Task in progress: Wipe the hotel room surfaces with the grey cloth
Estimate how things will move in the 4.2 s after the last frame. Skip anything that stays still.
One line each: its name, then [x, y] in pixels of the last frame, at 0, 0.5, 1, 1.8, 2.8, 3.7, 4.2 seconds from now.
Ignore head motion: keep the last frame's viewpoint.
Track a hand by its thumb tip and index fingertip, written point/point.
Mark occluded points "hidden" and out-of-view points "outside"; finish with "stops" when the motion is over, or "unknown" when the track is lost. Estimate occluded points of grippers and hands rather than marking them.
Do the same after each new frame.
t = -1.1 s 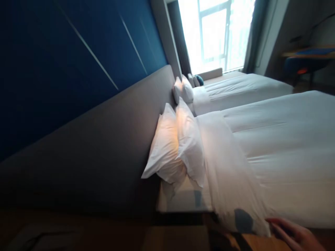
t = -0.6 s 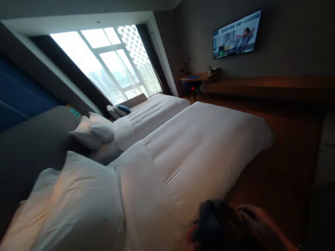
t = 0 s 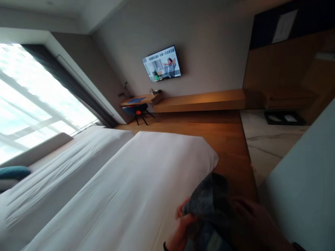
grey cloth: [209, 208] [232, 117] [239, 86] [294, 67] outside outside outside
left hand: [196, 220]/[197, 201] [227, 115]/[228, 113] [238, 81]/[235, 85] [296, 63]/[297, 65] outside outside outside
right hand: [236, 205]/[231, 202] [239, 119]/[241, 115] unknown

